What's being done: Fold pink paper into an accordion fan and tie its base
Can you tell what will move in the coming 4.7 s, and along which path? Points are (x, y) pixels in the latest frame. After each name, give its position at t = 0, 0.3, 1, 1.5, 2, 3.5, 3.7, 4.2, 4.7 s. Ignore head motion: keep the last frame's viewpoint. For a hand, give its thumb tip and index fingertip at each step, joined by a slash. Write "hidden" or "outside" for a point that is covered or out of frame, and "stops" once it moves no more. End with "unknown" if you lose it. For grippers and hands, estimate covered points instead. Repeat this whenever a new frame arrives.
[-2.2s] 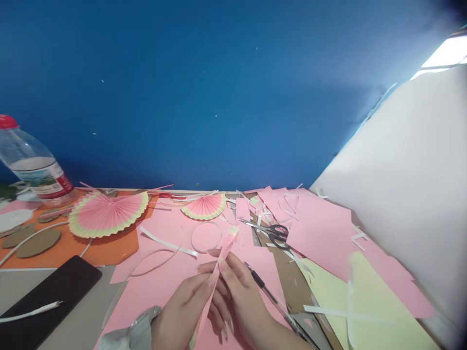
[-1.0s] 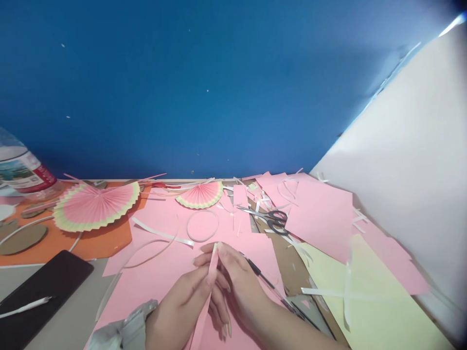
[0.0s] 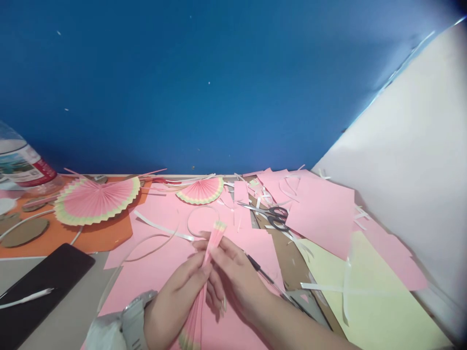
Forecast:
pink pleated paper with yellow edges: (204, 277) (208, 266) (211, 262) (207, 262) (205, 257) (210, 243) (207, 242) (216, 249) (211, 241)
left hand: (215, 259)/(227, 265) (216, 260)/(224, 283) (214, 254)/(220, 255) (215, 258)/(224, 262) (210, 259)/(220, 264) (208, 255)/(209, 274) (206, 253)/(210, 268) (214, 262)/(216, 281) (206, 256)/(205, 284)
right hand: (214, 241)/(201, 237) (215, 242)/(203, 241) (212, 244)/(198, 248) (212, 246)/(202, 246) (209, 247)/(205, 253) (234, 235)/(239, 222) (233, 237)/(233, 231) (235, 234)/(230, 238) (222, 253)/(225, 256)

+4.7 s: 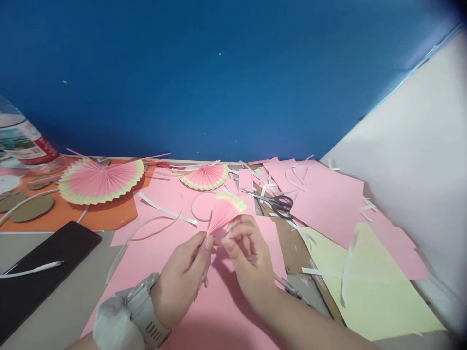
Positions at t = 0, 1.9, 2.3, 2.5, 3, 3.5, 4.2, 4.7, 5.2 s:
pink pleated paper with yellow edges: (216, 224) (203, 218) (206, 220) (209, 220) (206, 224) (211, 222) (200, 224) (197, 223) (194, 223)
left hand: (211, 238)/(209, 264) (193, 218)/(201, 222) unknown
right hand: (227, 235)/(230, 238) (219, 229)/(218, 232) (219, 230)/(217, 227) (225, 226)/(225, 230) (216, 236)/(215, 238) (222, 230)/(219, 231) (208, 242)/(200, 247) (212, 236)/(212, 247) (207, 244)/(202, 257)

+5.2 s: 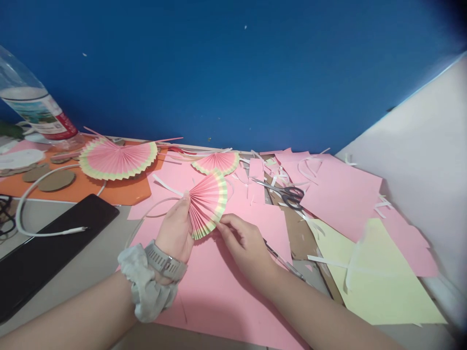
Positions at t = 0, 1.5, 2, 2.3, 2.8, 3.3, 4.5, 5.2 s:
pink pleated paper with yellow edges: (207, 203) (206, 203) (207, 203) (206, 212) (203, 223) (210, 232) (206, 224) (224, 215)
left hand: (194, 191)/(205, 189) (194, 194)/(206, 191) (191, 192)/(209, 186) (187, 184)/(201, 172) (184, 200)/(212, 200) (192, 221)/(216, 198) (198, 196)/(217, 201) (211, 204)/(220, 201)
right hand: (220, 223)/(214, 234) (217, 228)/(214, 227) (222, 222)/(221, 230) (226, 212)/(228, 220) (223, 224)/(226, 230) (231, 220)/(234, 225) (249, 208)/(244, 200) (258, 199)/(250, 207)

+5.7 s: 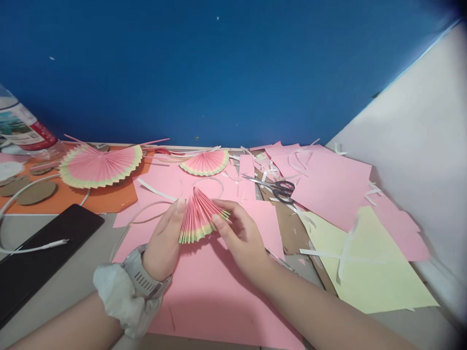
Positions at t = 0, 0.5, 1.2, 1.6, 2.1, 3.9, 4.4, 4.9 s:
pink pleated paper with yellow edges: (199, 216) (199, 217) (205, 225) (202, 220) (204, 220) (191, 209) (198, 201) (197, 196)
left hand: (184, 199)/(200, 196) (190, 194)/(205, 202) (208, 215)/(210, 209) (205, 212)/(205, 212) (200, 209)/(202, 206) (183, 202)/(183, 203) (186, 202)/(184, 201) (200, 202)/(202, 199)
right hand: (214, 219)/(211, 204) (218, 212)/(217, 202) (201, 235)/(206, 211) (203, 229)/(200, 221) (197, 237)/(204, 202) (201, 233)/(205, 233) (212, 220)/(213, 217) (216, 219)/(206, 213)

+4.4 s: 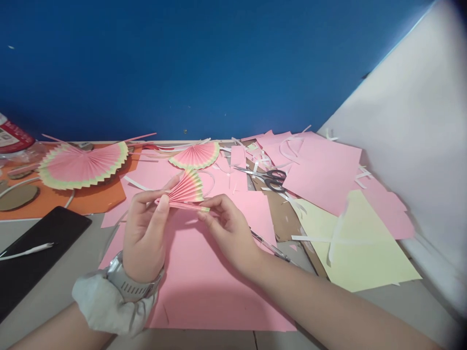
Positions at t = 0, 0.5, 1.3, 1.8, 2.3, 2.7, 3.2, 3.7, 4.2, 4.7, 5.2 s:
pink pleated paper with yellow edges: (184, 193) (184, 189) (186, 205) (193, 214) (199, 216) (199, 216) (196, 219) (198, 220) stops
left hand: (170, 195)/(168, 195) (187, 195)/(191, 192) (196, 205)/(199, 221) (198, 205)/(196, 243) (209, 221)/(197, 253) (209, 227)/(198, 257) (212, 227)/(199, 245) (204, 220)/(197, 246) (201, 213)/(206, 244) (197, 208)/(205, 238) (198, 218)/(195, 248)
right hand: (201, 212)/(202, 209) (206, 211)/(196, 206) (208, 212)/(199, 206) (204, 215)/(198, 203) (205, 214)/(202, 203) (204, 213)/(201, 199) (204, 215)/(197, 205) (210, 208)/(198, 199) (209, 212)/(197, 204) (206, 217)/(208, 206) (199, 228)/(183, 212)

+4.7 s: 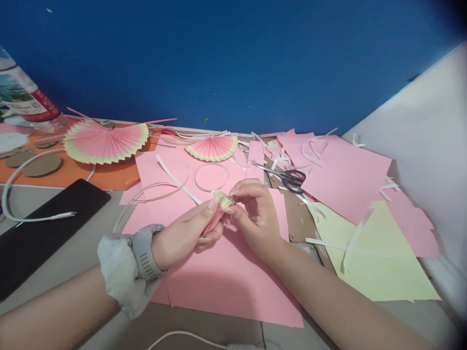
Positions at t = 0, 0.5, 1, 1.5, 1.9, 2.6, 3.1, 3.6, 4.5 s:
pink pleated paper with yellow edges: (217, 212) (222, 211) (222, 211) (222, 208) (218, 202) (220, 199) (227, 195) (228, 193) (218, 198)
left hand: (219, 196)/(224, 227) (222, 206)/(214, 235) (221, 211)/(222, 230) (224, 205)/(226, 227) (222, 209)/(221, 211) (219, 207)/(220, 208) (217, 206)/(212, 214) (213, 206)/(210, 217) (222, 197)/(223, 215)
right hand: (227, 206)/(232, 195) (222, 216)/(206, 198) (223, 216)/(210, 209) (225, 208)/(222, 202) (228, 194)/(225, 194) (237, 186)/(234, 188) (244, 180)/(239, 184) (242, 179)/(239, 182) (234, 190)/(230, 184)

